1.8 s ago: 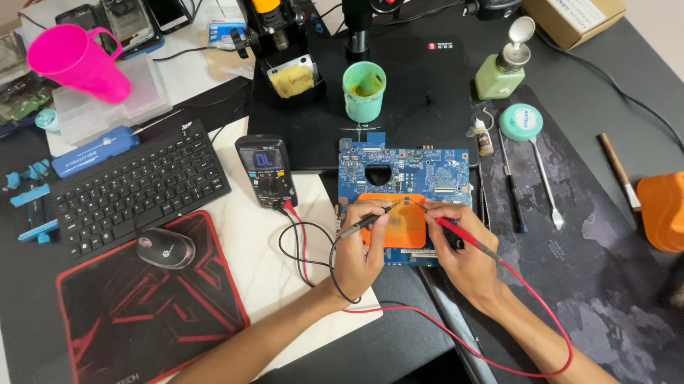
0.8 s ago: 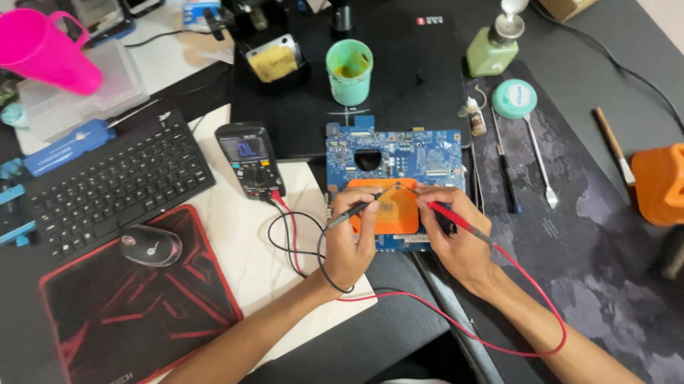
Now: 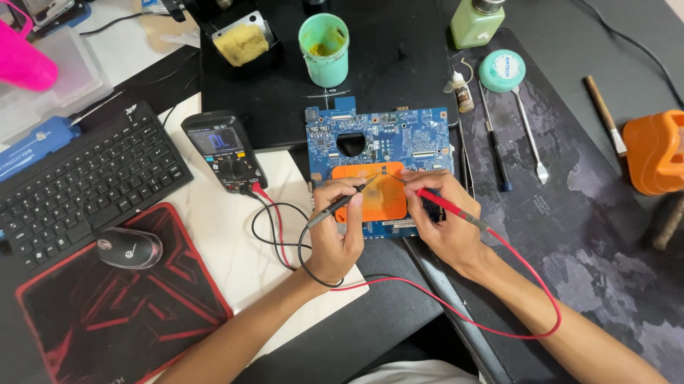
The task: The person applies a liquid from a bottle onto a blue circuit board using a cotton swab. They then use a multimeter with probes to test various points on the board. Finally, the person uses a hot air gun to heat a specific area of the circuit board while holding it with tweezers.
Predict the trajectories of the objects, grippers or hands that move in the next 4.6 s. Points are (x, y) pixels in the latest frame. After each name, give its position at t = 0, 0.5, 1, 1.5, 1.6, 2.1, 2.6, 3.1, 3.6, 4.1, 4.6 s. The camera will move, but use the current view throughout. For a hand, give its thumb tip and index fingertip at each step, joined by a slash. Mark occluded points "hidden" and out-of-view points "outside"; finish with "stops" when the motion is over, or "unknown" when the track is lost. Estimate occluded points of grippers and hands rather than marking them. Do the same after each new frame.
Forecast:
black multimeter probe: (338, 204) (339, 204) (331, 193) (336, 180) stops
red multimeter probe: (446, 205) (443, 204) (462, 190) (435, 175) stops
left hand: (359, 198)/(351, 191) (360, 199)/(352, 192) (351, 188)/(343, 181) (356, 171)/(351, 166) (356, 172)/(351, 166) (354, 173)/(351, 168) stops
right hand: (409, 191)/(413, 183) (408, 191)/(411, 183) (419, 178)/(423, 173) (402, 168)/(404, 158) stops

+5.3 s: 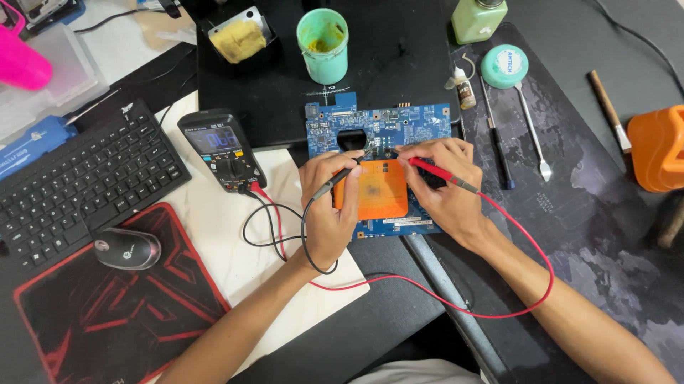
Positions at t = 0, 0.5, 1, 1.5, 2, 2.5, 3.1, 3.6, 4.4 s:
black multimeter probe: (339, 177) (342, 174) (340, 174) (339, 174) (339, 174) (337, 173) (336, 173) (338, 174) (330, 134)
left hand: (358, 171)/(354, 165) (357, 169)/(355, 164) (357, 170)/(353, 164) (357, 169)/(353, 164) (356, 169)/(354, 164) (354, 168)/(353, 161) (356, 169)/(354, 162) (356, 169)/(356, 162) (352, 131)/(346, 127)

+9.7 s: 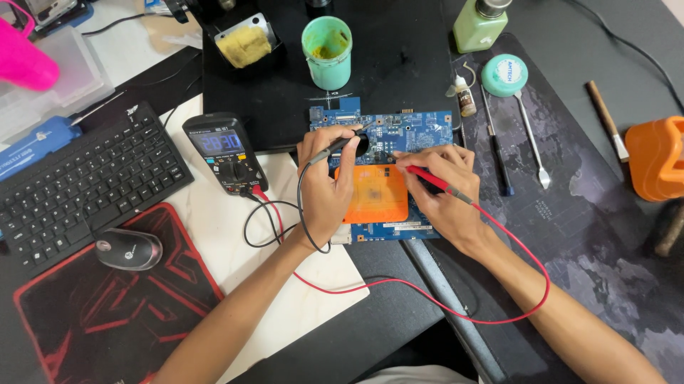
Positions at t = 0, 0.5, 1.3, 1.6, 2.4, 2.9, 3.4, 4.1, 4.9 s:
black multimeter probe: (337, 145) (336, 145) (335, 147) (334, 148) (333, 149) (333, 150) (333, 146) (333, 144) (319, 197)
red multimeter probe: (433, 179) (435, 178) (434, 178) (435, 178) (436, 180) (437, 178) (441, 174) (441, 173) (455, 189)
left hand: (356, 143)/(353, 138) (355, 142)/(352, 139) (354, 143)/(351, 138) (354, 143)/(350, 139) (354, 146)/(350, 140) (353, 145)/(349, 140) (353, 139)/(351, 135) (355, 140)/(353, 134) (339, 192)/(334, 183)
right hand: (405, 174)/(402, 163) (407, 171)/(406, 165) (406, 169)/(406, 164) (405, 170)/(406, 162) (406, 172)/(406, 166) (403, 171)/(406, 165) (405, 164)/(407, 158) (407, 167)/(411, 160) (423, 189)/(421, 175)

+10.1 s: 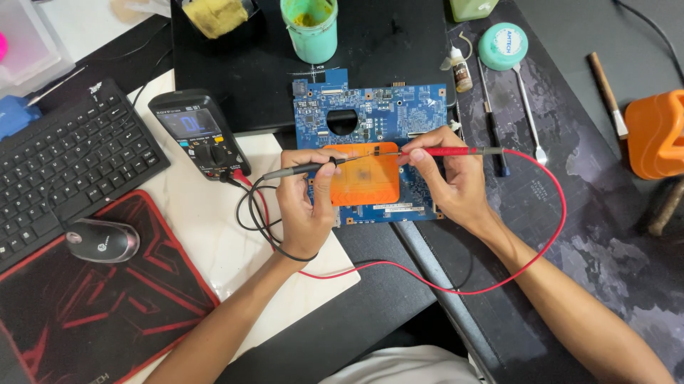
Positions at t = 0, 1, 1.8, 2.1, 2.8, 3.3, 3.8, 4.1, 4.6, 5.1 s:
red multimeter probe: (450, 150) (450, 150) (451, 151) (452, 152) (489, 158) (430, 170) (430, 163) (440, 168) (557, 170) (487, 37)
orange square pad: (363, 174) (363, 174) (363, 174) (363, 174) (363, 174) (363, 174) (364, 172) (370, 170) (480, 158) (417, 37)
left hand: (331, 167)/(326, 162) (330, 167)/(325, 162) (332, 168)/(327, 163) (333, 168)/(328, 163) (324, 164)/(317, 156) (322, 163)/(313, 155) (323, 167)/(316, 160) (319, 169)/(310, 160) (328, 167)/(328, 151) (318, 164)/(318, 149)
right hand: (415, 153)/(409, 151) (415, 153)/(410, 148) (415, 153)/(409, 149) (415, 154)/(410, 151) (477, 142)/(445, 148) (377, 215)/(390, 146) (381, 208)/(396, 134) (390, 208)/(403, 134) (484, 207)/(519, 138) (429, 74)/(457, 4)

